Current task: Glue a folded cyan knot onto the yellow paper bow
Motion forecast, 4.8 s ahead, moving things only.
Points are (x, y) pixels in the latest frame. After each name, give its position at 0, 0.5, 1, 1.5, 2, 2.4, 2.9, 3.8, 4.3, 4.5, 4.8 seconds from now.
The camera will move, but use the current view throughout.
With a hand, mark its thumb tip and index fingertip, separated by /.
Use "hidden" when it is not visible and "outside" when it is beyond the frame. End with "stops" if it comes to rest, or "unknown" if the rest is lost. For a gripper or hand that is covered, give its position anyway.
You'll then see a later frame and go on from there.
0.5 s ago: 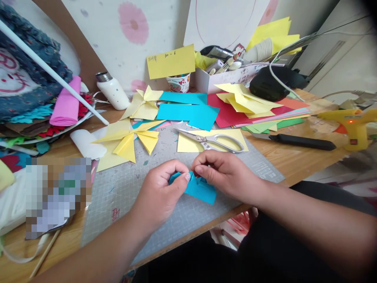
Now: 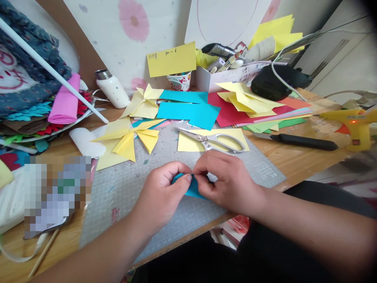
folded cyan paper: (192, 187) (194, 189) (198, 189) (200, 188) (192, 185) (197, 179) (195, 180) (195, 184) (191, 186) stops
left hand: (190, 175)/(192, 182) (191, 174)/(191, 180) (190, 170)/(189, 180) (187, 172)/(189, 184) (189, 168)/(189, 182) (181, 167)/(181, 175) (191, 173)/(192, 180) (192, 179)/(195, 182) (185, 175)/(185, 187) (187, 174)/(186, 184) (188, 176)/(187, 190)
right hand: (202, 174)/(197, 180) (202, 177)/(191, 182) (207, 173)/(194, 178) (196, 174)/(198, 177) (200, 176)/(201, 178) (204, 162)/(204, 168) (200, 175)/(200, 174) (200, 175)/(199, 174) (193, 175)/(194, 175) stops

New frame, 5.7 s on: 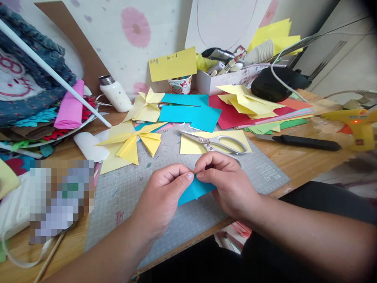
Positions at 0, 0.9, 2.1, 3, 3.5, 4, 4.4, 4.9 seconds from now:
folded cyan paper: (196, 189) (191, 192) (192, 191) (195, 180) (194, 176) (202, 196) (200, 198) (198, 190)
left hand: (193, 172)/(188, 188) (191, 170)/(191, 182) (191, 171)/(191, 182) (191, 174)/(193, 178) (183, 169)/(184, 180) (198, 184)/(198, 195) (197, 181)/(199, 191) (191, 173)/(181, 192)
right hand: (198, 176)/(200, 175) (196, 172)/(203, 177) (194, 171)/(202, 177) (198, 170)/(202, 174) (197, 167)/(202, 167) (203, 178)/(206, 179) (206, 179)/(201, 185) (204, 179)/(194, 175)

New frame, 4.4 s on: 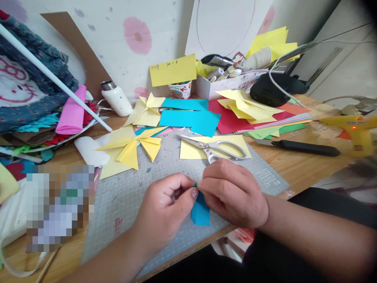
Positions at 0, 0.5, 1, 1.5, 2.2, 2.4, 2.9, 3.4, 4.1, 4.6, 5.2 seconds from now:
folded cyan paper: (200, 207) (197, 198) (200, 195) (197, 193) (197, 196) (197, 192) (197, 194) (199, 199) (200, 201) (198, 199) (198, 204)
left hand: (197, 189)/(198, 198) (191, 180)/(181, 200) (193, 179)/(189, 194) (189, 179)/(182, 195) (189, 180)/(182, 198) (189, 179)/(186, 195) (191, 182)/(184, 200) (194, 184)/(189, 203) (194, 181)/(182, 199) (193, 182)/(181, 199) (193, 190)/(183, 208)
right hand: (205, 187)/(201, 194) (204, 186)/(194, 183) (207, 187)/(190, 179) (195, 173)/(193, 174) (192, 177)/(199, 181) (193, 174)/(196, 179) (193, 175)/(196, 181) (195, 175)/(199, 181) (191, 178)/(203, 184) (190, 183)/(206, 185) (195, 183)/(200, 188)

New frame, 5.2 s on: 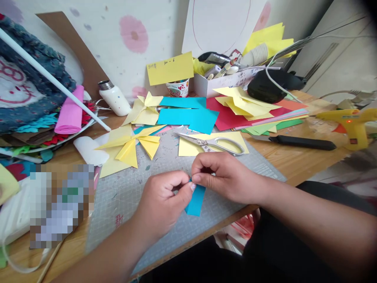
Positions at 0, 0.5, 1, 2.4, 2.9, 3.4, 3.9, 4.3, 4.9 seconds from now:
folded cyan paper: (196, 198) (193, 194) (194, 191) (197, 186) (197, 186) (203, 196) (191, 176) (190, 170) (187, 164)
left hand: (190, 184)/(181, 202) (190, 178)/(177, 195) (190, 173)/(179, 191) (186, 171)/(187, 177) (186, 172)/(188, 180) (194, 176)/(192, 183) (190, 170)/(189, 183) (187, 166)/(188, 178) (190, 174)/(187, 181)
right hand: (193, 178)/(197, 182) (190, 173)/(198, 179) (192, 167)/(200, 174) (194, 174)/(194, 172) (193, 166)/(198, 174) (195, 177)/(208, 178) (206, 169)/(195, 156) (194, 191)/(185, 189) (189, 178)/(200, 175)

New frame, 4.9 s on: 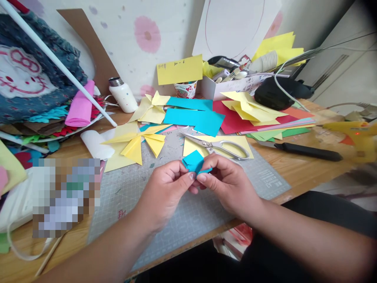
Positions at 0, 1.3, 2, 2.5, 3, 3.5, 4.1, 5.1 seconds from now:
left hand: (197, 174)/(193, 181) (197, 170)/(201, 178) (199, 176)/(197, 183) (196, 176)/(196, 184) (196, 177)/(199, 182) (194, 174)/(199, 181) (199, 176)/(201, 179) (193, 171)/(198, 177)

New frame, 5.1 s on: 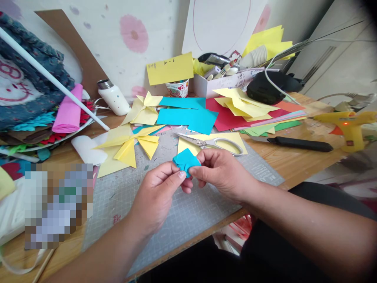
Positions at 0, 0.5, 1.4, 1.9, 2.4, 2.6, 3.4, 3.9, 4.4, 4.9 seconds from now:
folded cyan paper: (186, 161) (187, 162) (189, 165) (186, 162) (192, 167) (195, 168) (200, 181) (191, 173) (186, 171) (191, 175)
left hand: (185, 171)/(190, 177) (187, 175)/(186, 183) (188, 180)/(192, 185) (185, 174)/(183, 181) (190, 177)/(185, 185) (199, 181)/(192, 183) (200, 182)/(195, 190) (189, 171)/(188, 183) (188, 167)/(185, 172) (184, 178)/(189, 179)
right hand: (183, 175)/(197, 172) (188, 179)/(203, 176) (188, 177)/(201, 176) (185, 175)/(200, 178) (194, 173)/(202, 172) (208, 169)/(203, 172) (200, 169)/(211, 177) (192, 166)/(201, 175) (189, 171)/(194, 174) (200, 181)/(200, 179)

